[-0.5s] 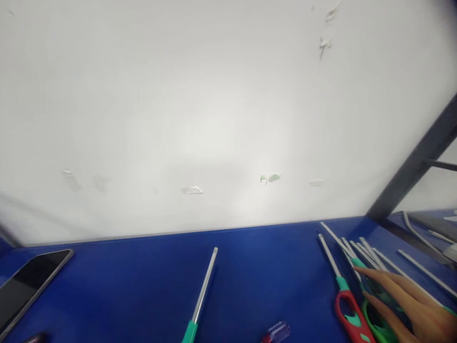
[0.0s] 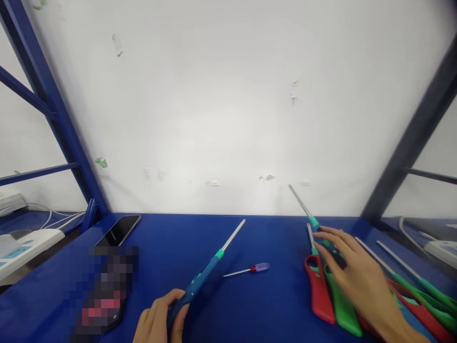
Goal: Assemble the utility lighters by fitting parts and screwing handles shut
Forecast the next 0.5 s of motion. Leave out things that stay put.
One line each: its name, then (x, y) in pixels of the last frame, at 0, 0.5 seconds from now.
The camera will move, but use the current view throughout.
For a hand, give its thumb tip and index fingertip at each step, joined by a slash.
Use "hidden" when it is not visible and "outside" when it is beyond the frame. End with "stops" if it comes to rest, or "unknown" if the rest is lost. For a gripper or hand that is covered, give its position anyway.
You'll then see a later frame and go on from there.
blue utility lighter: (325, 240) (230, 265)
right hand: (320, 245)/(313, 236) (220, 281)/(222, 271)

